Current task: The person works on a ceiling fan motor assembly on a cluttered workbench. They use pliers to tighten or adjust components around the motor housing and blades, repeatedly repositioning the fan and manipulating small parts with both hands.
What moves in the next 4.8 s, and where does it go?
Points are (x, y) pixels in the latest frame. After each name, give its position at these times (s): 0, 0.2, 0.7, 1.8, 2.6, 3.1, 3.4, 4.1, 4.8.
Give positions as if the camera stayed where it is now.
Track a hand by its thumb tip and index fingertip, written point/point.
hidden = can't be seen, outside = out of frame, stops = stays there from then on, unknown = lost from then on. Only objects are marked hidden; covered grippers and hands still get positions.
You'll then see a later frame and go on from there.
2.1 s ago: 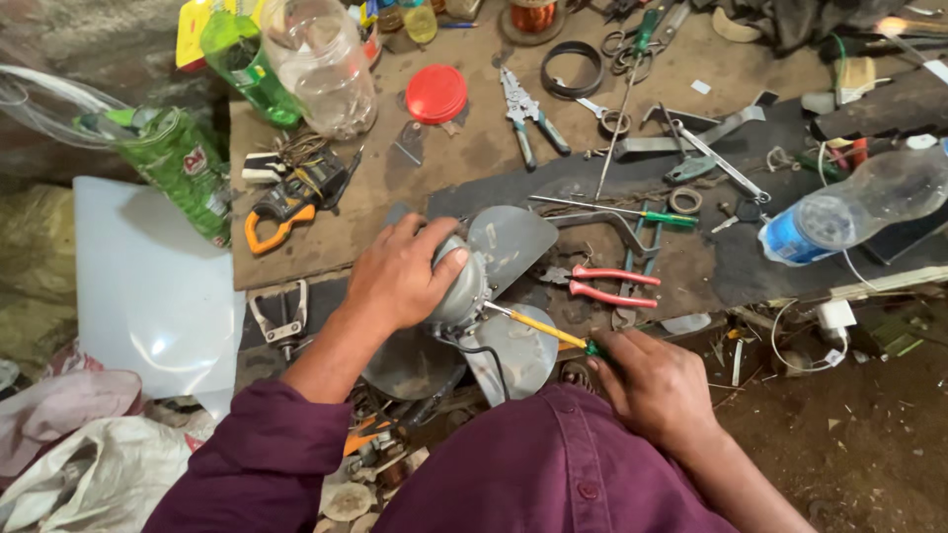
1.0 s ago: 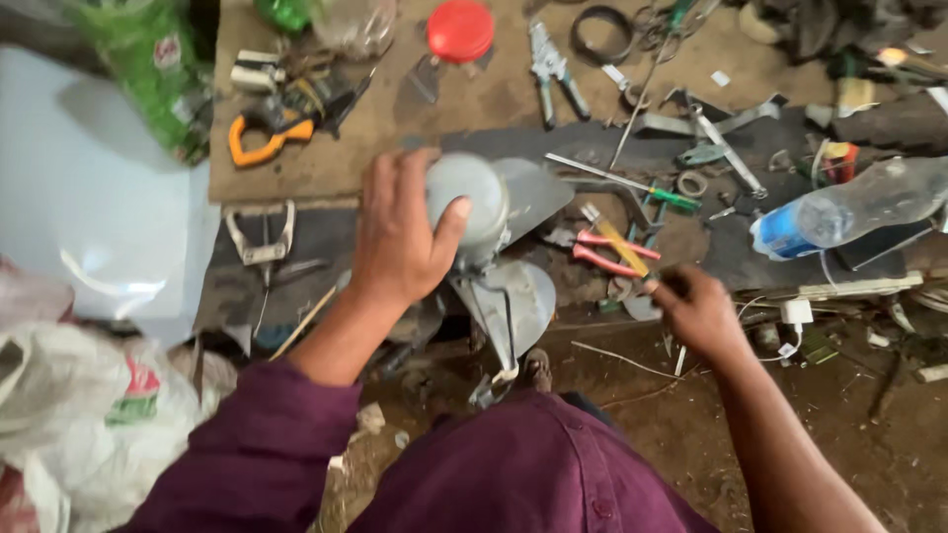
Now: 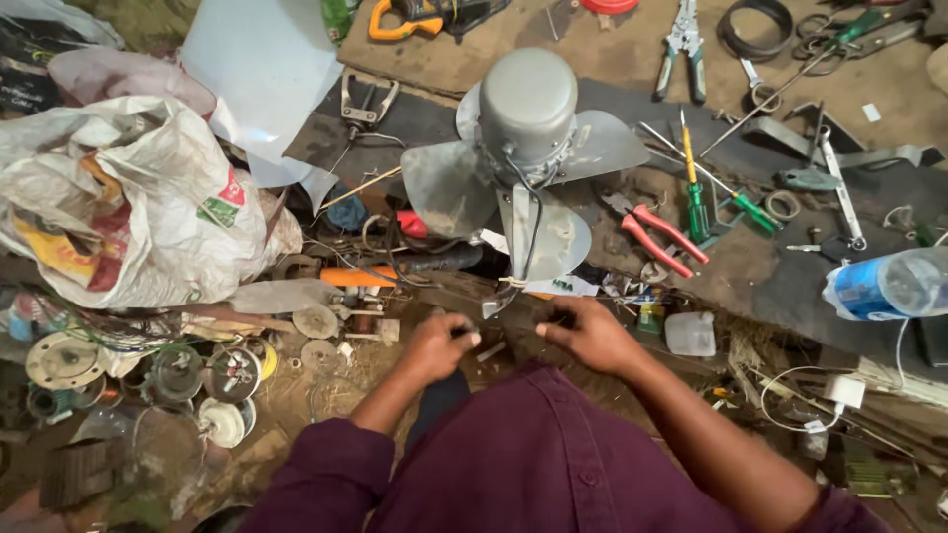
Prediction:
red-handled pliers: (643, 227) (643, 227) (643, 227) (643, 227) (643, 227) (636, 225) (628, 216) (645, 328) (650, 329)
left hand: (479, 339)/(471, 330) (486, 349)/(483, 349) (507, 329)/(512, 339) (552, 316)/(563, 320) (581, 342)/(593, 320) (590, 308)/(589, 301) (587, 294)/(589, 288) (632, 281)/(629, 280) (633, 288)/(631, 288)
right hand: (541, 331)/(547, 318) (532, 343)/(536, 338) (530, 377)/(522, 368) (592, 338)/(603, 325) (622, 357)/(627, 342) (638, 272)/(660, 249) (635, 246)/(653, 210) (682, 401)/(649, 346) (668, 390)/(647, 364)

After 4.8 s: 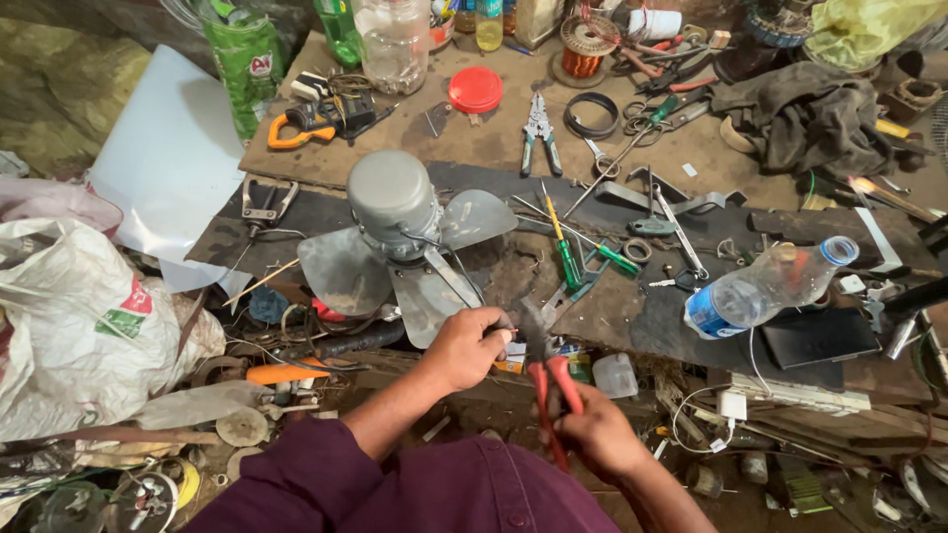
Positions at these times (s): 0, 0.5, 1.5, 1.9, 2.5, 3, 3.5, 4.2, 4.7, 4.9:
grey fan motor with blades: (396, 212) (396, 212) (396, 212) (396, 212) (396, 212) (396, 212) (396, 212) (396, 212) (379, 199) (355, 189)
red-handled pliers: (548, 373) (536, 364) (563, 333) (521, 335) (551, 315) (539, 376) (536, 383) (636, 284) (612, 291) (612, 291)
left hand: (508, 334)/(508, 335) (510, 334)/(500, 334) (483, 308)/(483, 326) (495, 308)/(497, 322) (507, 360)/(498, 352) (502, 332)/(497, 330) (503, 347)/(492, 345) (424, 318)/(421, 309) (456, 307)/(454, 303) (443, 298)/(446, 292)
right hand: (559, 427)/(540, 406) (551, 429)/(534, 376) (545, 386)/(546, 367) (489, 391)/(507, 339) (521, 354)/(526, 349) (552, 440)/(529, 388) (541, 439)/(534, 420) (635, 319)/(646, 291) (580, 352)/(603, 331) (570, 388)/(588, 371)

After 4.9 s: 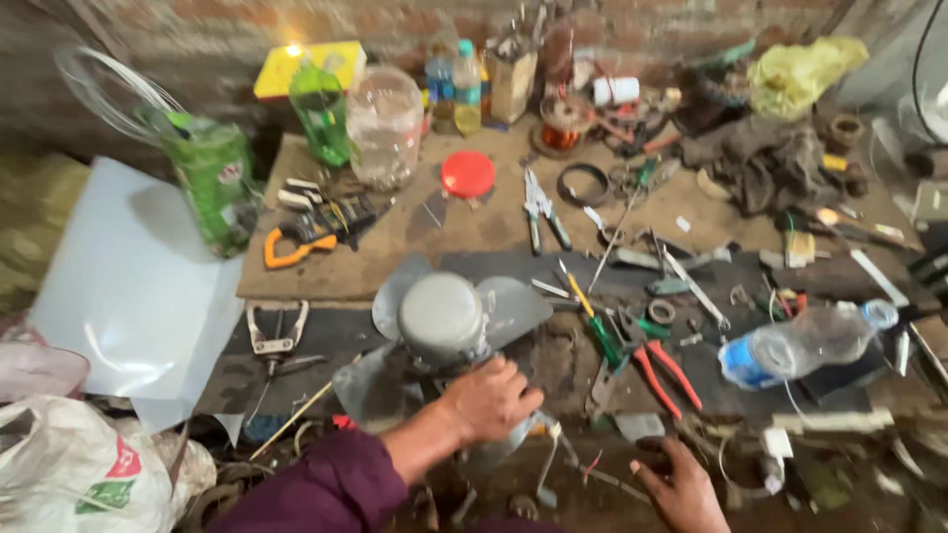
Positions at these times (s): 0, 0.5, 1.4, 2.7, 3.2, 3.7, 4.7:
grey fan motor with blades: (443, 326) (385, 317) (451, 340) (498, 346) (503, 345) (466, 342) (496, 342)
left hand: (524, 411)/(523, 403) (508, 381)/(506, 380) (498, 355)/(502, 328) (496, 359)/(459, 296) (497, 393)/(473, 312) (480, 385)/(459, 310) (506, 379)/(470, 305)
right hand: (639, 467)/(648, 444) (609, 498)/(609, 495) (592, 453)/(581, 449) (588, 427)/(596, 394) (610, 406)/(608, 387) (519, 411)/(531, 354) (655, 361)/(673, 346)

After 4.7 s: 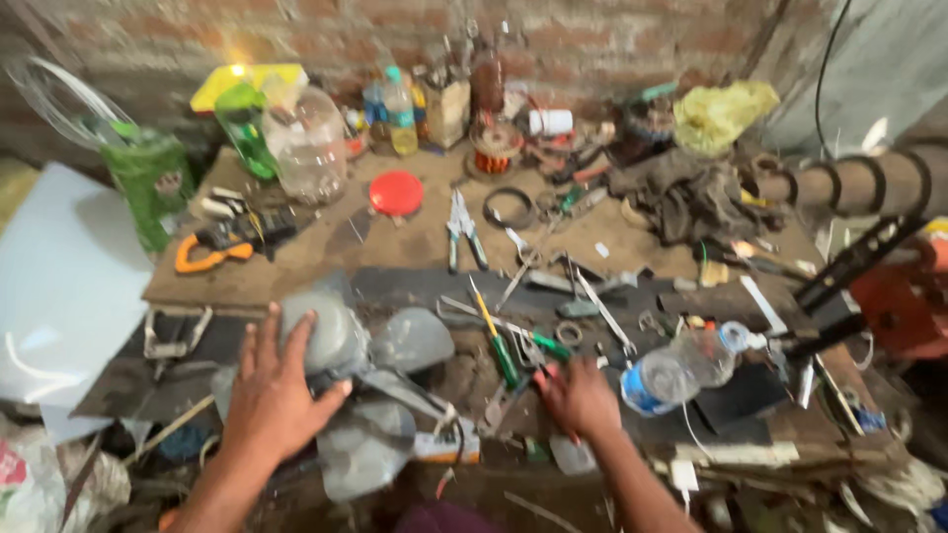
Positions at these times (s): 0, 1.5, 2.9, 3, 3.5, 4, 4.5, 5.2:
grey fan motor with blades: (326, 343) (297, 353) (295, 342) (301, 343) (327, 331) (336, 348) stops
red-handled pliers: (551, 376) (551, 376) (551, 376) (551, 376) (550, 364) (563, 390) (424, 404) (409, 400)
silver wrench: (600, 308) (359, 433) (492, 403) (538, 377) (564, 348) stops
left hand: (346, 384)/(308, 305) (321, 353)/(330, 304) (303, 352)/(303, 305) (308, 351)/(303, 305) (322, 430)/(302, 402) (391, 398)/(392, 390) (397, 394)/(401, 383) (404, 393)/(407, 388)
right hand: (544, 375)/(565, 360) (402, 502)/(410, 449) (556, 440)/(560, 432) (590, 408)/(594, 402) (554, 404)/(574, 368) (562, 416)/(562, 406) (473, 441)/(452, 403) (457, 424)/(446, 394)

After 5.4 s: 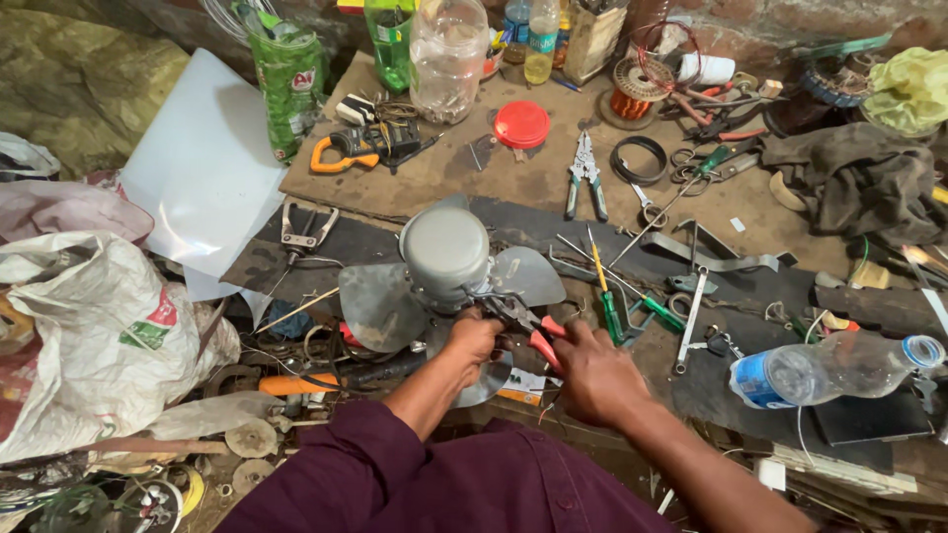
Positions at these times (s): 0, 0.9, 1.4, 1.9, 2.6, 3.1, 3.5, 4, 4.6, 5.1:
grey fan motor with blades: (447, 262) (453, 253) (455, 252) (454, 257) (462, 257) (464, 262) (463, 256) (454, 244) (446, 260) (446, 260)
red-handled pliers: (539, 329) (659, 342) (660, 350) (668, 302) (689, 329) stops
grey bent metal bracket: (678, 250) (678, 250) (678, 250) (678, 250) (690, 234) (699, 220) (645, 237) (566, 313) (550, 343) (534, 344)
left hand: (507, 320)/(509, 318) (437, 284)/(483, 211) (472, 276)/(470, 200) (472, 281)/(471, 206) (484, 284)/(469, 208) (497, 248)/(432, 213) (477, 227)/(420, 212) (481, 300)/(458, 274) (484, 343)/(486, 327) (479, 333)/(479, 322)
right hand: (572, 377)/(558, 340) (662, 400)/(658, 358) (658, 402)/(657, 364) (654, 333)/(673, 303) (676, 254)/(684, 243) (730, 249)/(746, 238) (678, 273)/(689, 250) (629, 353)/(624, 317) (616, 380)/(605, 342) (601, 389)/(593, 351)

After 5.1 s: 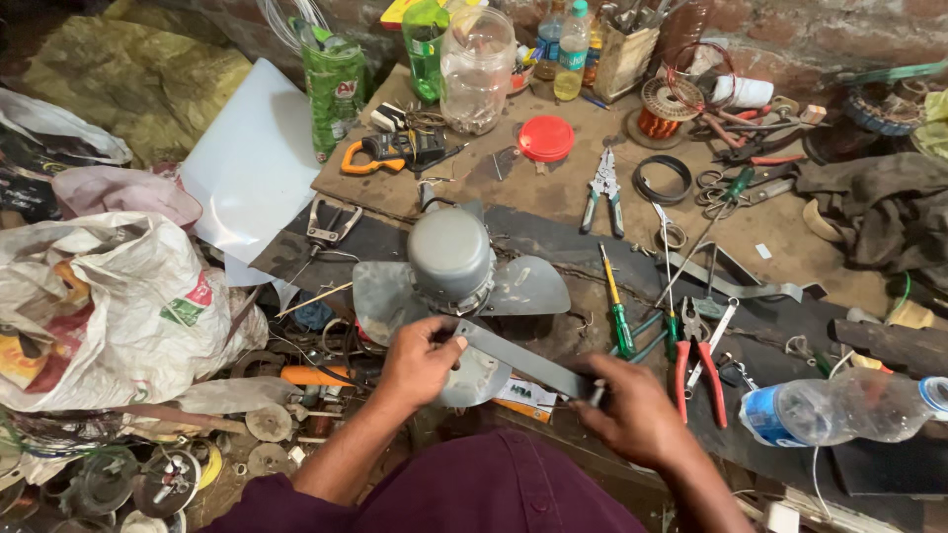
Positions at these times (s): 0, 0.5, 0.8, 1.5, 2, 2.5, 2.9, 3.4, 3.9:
grey bent metal bracket: (521, 360) (485, 357) (458, 361) (465, 391) (480, 393) (447, 418) (437, 427) (440, 414) (443, 408)
left hand: (465, 342)/(467, 332) (466, 343)/(476, 344) (450, 343)/(453, 343) (459, 363)/(461, 370) (469, 360)/(475, 359) (455, 365)/(468, 361) (459, 366)/(471, 367) (462, 364)/(478, 358) (463, 359)/(475, 358)
right hand: (579, 410)/(576, 371) (501, 415)/(513, 394) (565, 332)/(572, 313) (615, 258)/(620, 250) (518, 345)/(520, 340) (444, 349)/(452, 345) (442, 346)/(454, 344) (448, 340)/(457, 338) (449, 338)/(458, 335)

